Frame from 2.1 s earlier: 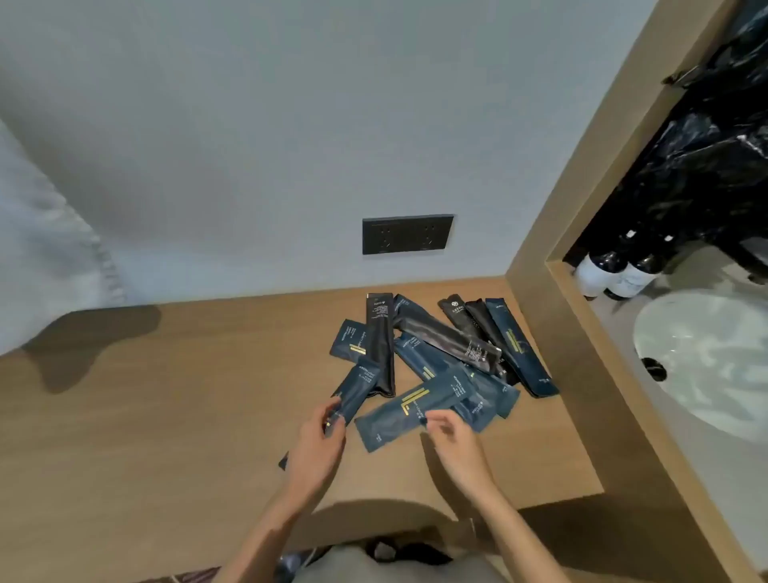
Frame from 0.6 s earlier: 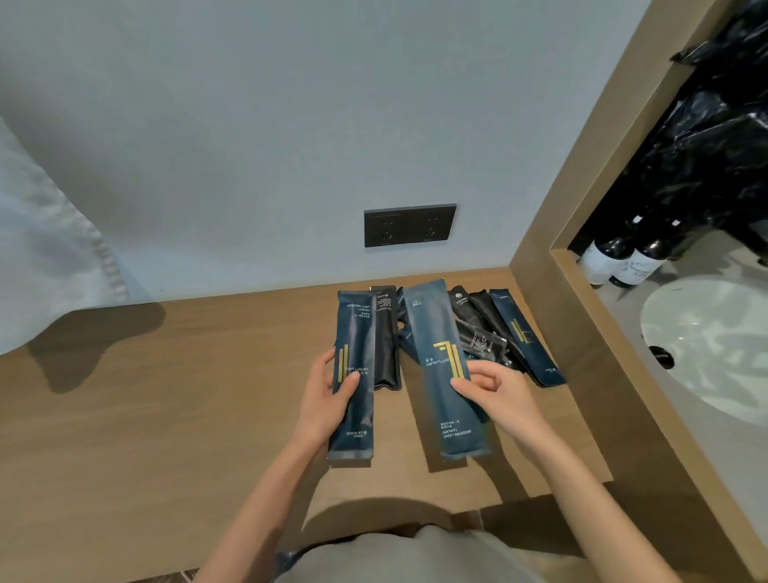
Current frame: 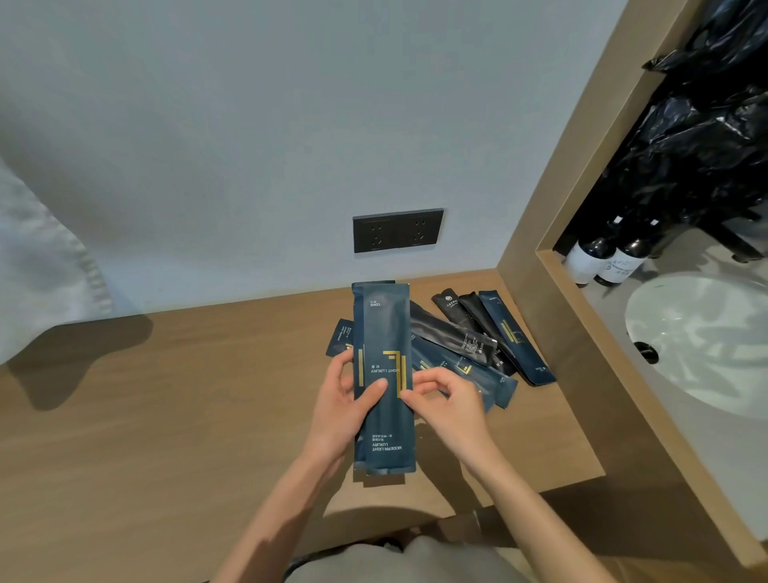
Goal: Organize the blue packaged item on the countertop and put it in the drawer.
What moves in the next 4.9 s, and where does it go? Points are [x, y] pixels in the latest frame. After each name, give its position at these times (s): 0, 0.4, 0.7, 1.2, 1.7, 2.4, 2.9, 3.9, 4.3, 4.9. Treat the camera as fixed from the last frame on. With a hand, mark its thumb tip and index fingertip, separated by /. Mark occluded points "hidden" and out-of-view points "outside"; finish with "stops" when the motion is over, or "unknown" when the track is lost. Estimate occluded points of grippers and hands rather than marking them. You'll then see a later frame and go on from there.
blue packet with gold stripes: [359, 373] [324, 364] [317, 362] [312, 368] [305, 374] [432, 382] [728, 543] outside outside outside
blue packet with gold stripes: [388, 375] [353, 365] [344, 363] [339, 370] [332, 376] [465, 400] outside outside outside outside
blue packet with gold stripes: [432, 364] [432, 364] [432, 364] [430, 379] [427, 388] [599, 403] outside outside outside outside
blue packet with gold stripes: [486, 379] [471, 382] [462, 384] [450, 387] [441, 399] [567, 404] outside outside outside outside
left hand: [385, 383]/[373, 355] [350, 371]/[332, 340] [341, 367]/[324, 336] [335, 373]/[318, 343] [327, 380]/[311, 350] [466, 411]/[457, 370] outside outside outside outside
right hand: [403, 391]/[406, 382] [450, 383]/[460, 357] [445, 385]/[465, 359] [437, 406]/[459, 383] [430, 393]/[441, 389] [576, 434]/[600, 405] outside outside outside outside

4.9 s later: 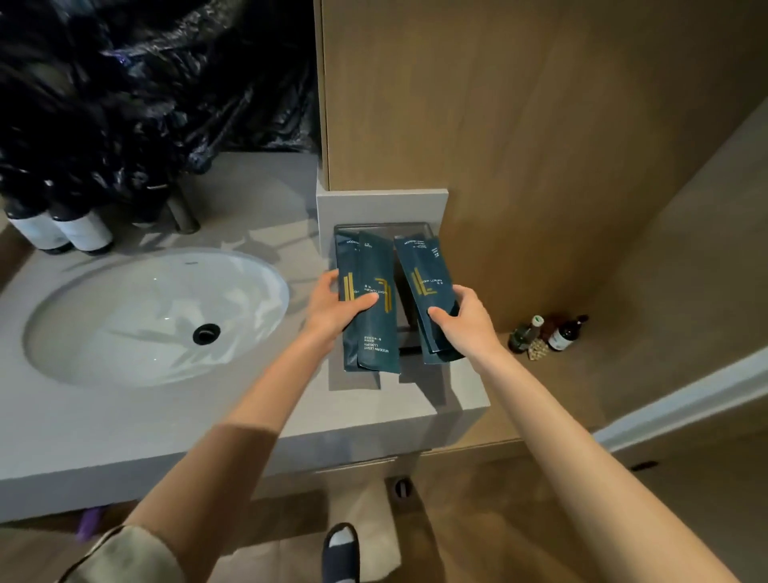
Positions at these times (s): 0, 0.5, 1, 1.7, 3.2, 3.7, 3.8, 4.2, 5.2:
blue packet with gold stripes: [348, 292] [350, 269] [353, 271] [351, 273] [351, 273] [351, 273] [351, 273] [350, 271] [331, 267]
blue packet with gold stripes: [378, 301] [381, 278] [386, 272] [380, 275] stops
blue packet with gold stripes: [427, 288] [413, 264] stops
blue packet with gold stripes: [437, 296] [428, 268] stops
dark gray organizer drawer: [408, 356] [408, 356] [408, 356] [408, 356] [421, 405] stops
left hand: [379, 297]/[349, 274] [383, 274]/[341, 231] [370, 260]/[344, 228] [378, 351]/[384, 350] [398, 460]/[397, 476] [335, 334]/[324, 323] [338, 304]/[320, 289] [368, 290]/[337, 267] [338, 287]/[337, 284]
right hand: [431, 303]/[450, 282] [420, 281]/[433, 255] [421, 283]/[419, 251] [429, 319]/[402, 308] [414, 347]/[399, 312] [406, 322]/[402, 309] [408, 311]/[403, 302] [384, 295]/[393, 273] [412, 283]/[437, 257]

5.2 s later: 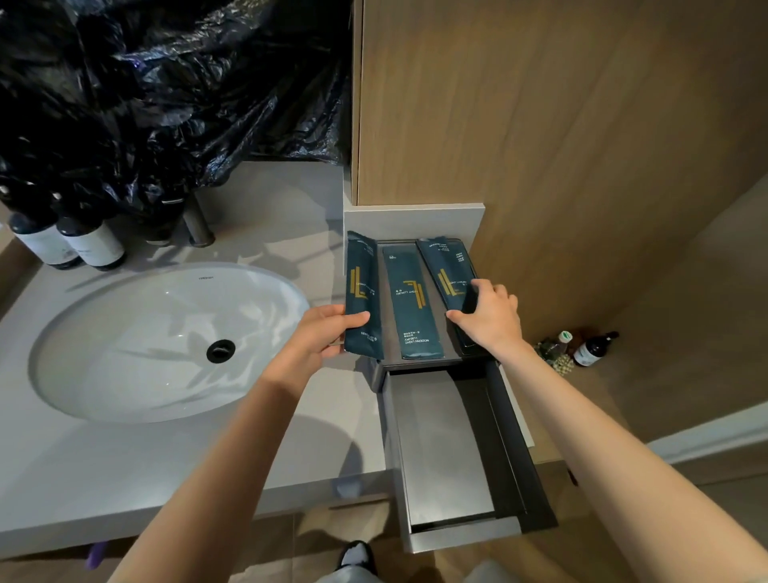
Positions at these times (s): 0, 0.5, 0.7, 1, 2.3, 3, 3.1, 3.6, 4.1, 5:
blue packet with gold stripes: [362, 293] [377, 269] [376, 273] [393, 313] [439, 459] [420, 442] [418, 441] [409, 432] stops
blue packet with gold stripes: [452, 287] [452, 280] [458, 266] [489, 303] [539, 447] [535, 459] [536, 461] [518, 450] [475, 444] [445, 432]
left hand: [370, 316]/[368, 312] [379, 300]/[373, 288] [380, 308]/[373, 294] [403, 364]/[391, 341] [444, 483]/[420, 457] [442, 430]/[420, 405] [465, 453]/[441, 411] [428, 503]/[438, 409] [430, 465]/[419, 431] [411, 471]/[394, 415]
right hand: [449, 310]/[474, 280] [452, 304]/[469, 299] [457, 298]/[463, 294] [493, 338]/[491, 327] [550, 486]/[538, 473] [549, 496]/[536, 480] [546, 495]/[535, 478] [529, 485]/[521, 458] [503, 454]/[493, 457] [458, 464]/[452, 406]

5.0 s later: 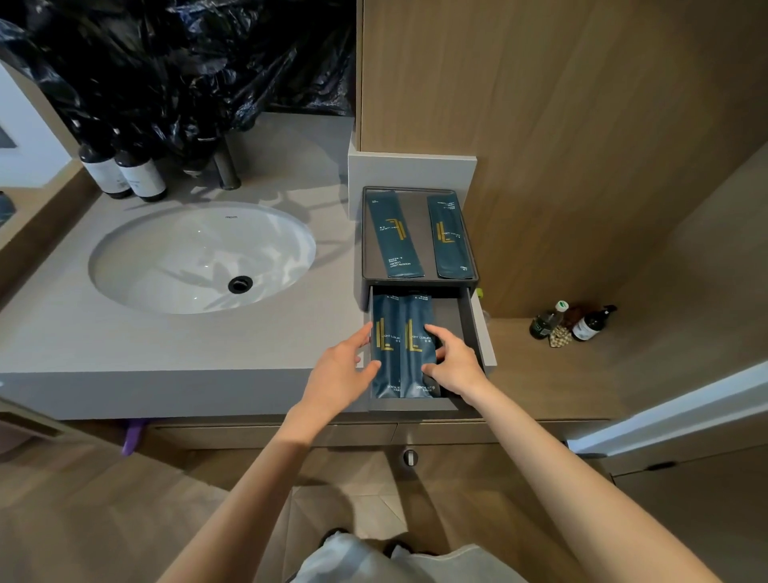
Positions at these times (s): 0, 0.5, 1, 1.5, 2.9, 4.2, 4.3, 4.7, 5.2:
blue packet with gold stripes: [394, 232] [394, 232] [394, 232] [394, 232] [391, 231] [364, 280] [363, 281] [347, 278] [343, 279]
blue packet with gold stripes: [448, 234] [448, 234] [448, 234] [448, 234] [461, 230] [470, 346] [462, 339] [436, 340] [431, 339]
left hand: [380, 358]/[371, 316] [381, 358]/[372, 316] [381, 359]/[373, 316] [381, 358]/[374, 314] [396, 252]/[367, 231] [364, 315]/[354, 280] [363, 316]/[352, 280] [346, 317]/[335, 279] [340, 317]/[329, 278]
right hand: [423, 366]/[426, 322] [421, 369]/[423, 331] [418, 377]/[410, 315] [423, 396]/[401, 321] [456, 255]/[481, 239] [497, 359]/[485, 347] [483, 354]/[474, 338] [443, 368]/[453, 321] [405, 358]/[419, 317]

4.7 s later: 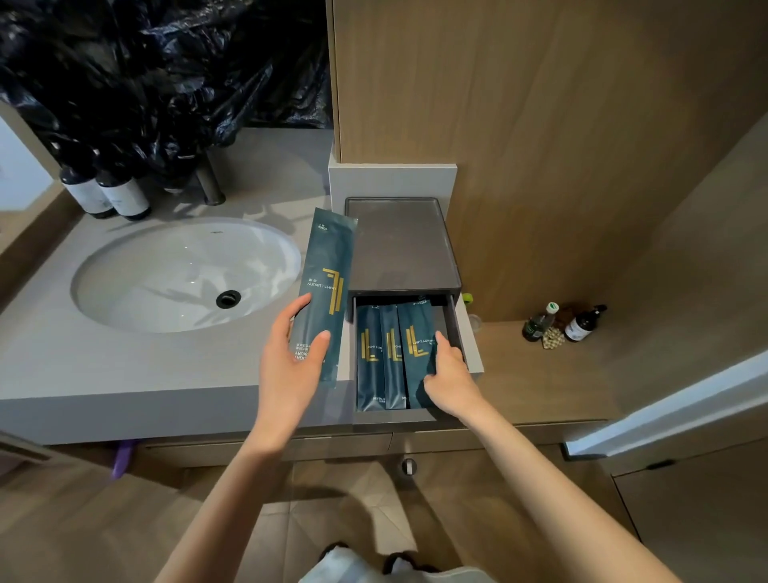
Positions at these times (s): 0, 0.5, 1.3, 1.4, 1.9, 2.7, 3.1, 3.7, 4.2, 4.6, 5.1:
blue packet with gold stripes: [324, 292] [320, 292] [315, 293] [314, 295] [313, 298] [314, 298] [319, 298] [376, 329] [390, 395] [461, 380] [432, 374]
left hand: [324, 331]/[312, 293] [318, 331]/[306, 293] [315, 332]/[301, 294] [314, 333]/[300, 296] [313, 336]/[299, 300] [314, 336]/[300, 299] [319, 336]/[306, 298] [371, 358]/[366, 318] [376, 397]/[393, 357] [389, 331]/[370, 306] [419, 367]/[413, 361]
right hand: [428, 377]/[437, 329] [389, 368]/[404, 326] [402, 370]/[387, 320] [410, 386]/[392, 329] [410, 406]/[401, 329] [388, 368]/[406, 319] [401, 372]/[400, 330] [422, 333]/[421, 307] [420, 388]/[411, 365] [466, 373]/[460, 375] [471, 363]/[466, 350]

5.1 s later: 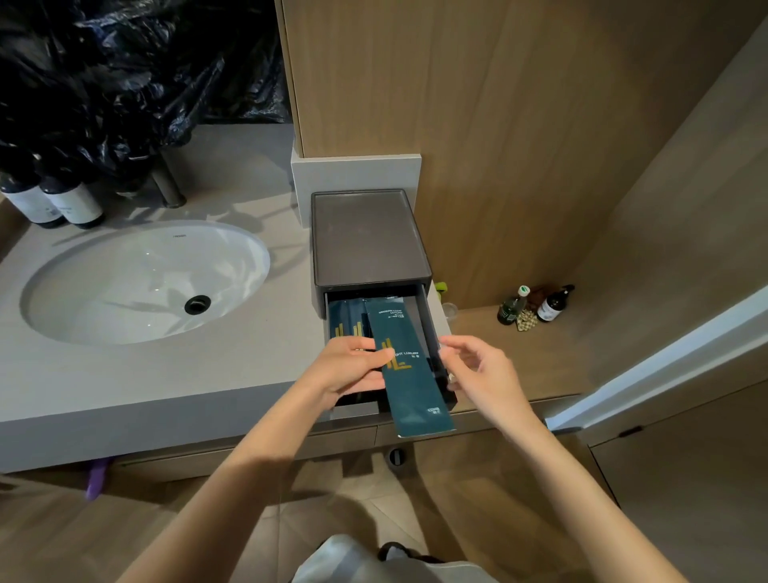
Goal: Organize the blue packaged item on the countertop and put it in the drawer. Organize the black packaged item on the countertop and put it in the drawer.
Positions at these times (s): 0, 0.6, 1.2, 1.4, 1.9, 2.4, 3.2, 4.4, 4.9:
blue packet with gold stripes: [407, 363] [409, 340] [411, 343] [409, 342] [404, 342] [406, 341] [414, 343] hidden hidden
left hand: [393, 357]/[388, 352] [397, 328]/[387, 318] [384, 362]/[374, 298] [363, 380]/[369, 309] [376, 380]/[372, 308] [384, 380]/[374, 308] [328, 347]/[321, 307] outside outside
right hand: [444, 350]/[438, 337] [450, 365]/[439, 336] [428, 366]/[422, 320] [408, 371]/[401, 327] [391, 370]/[390, 330] [394, 371]/[395, 323] [407, 336]/[399, 300] outside outside

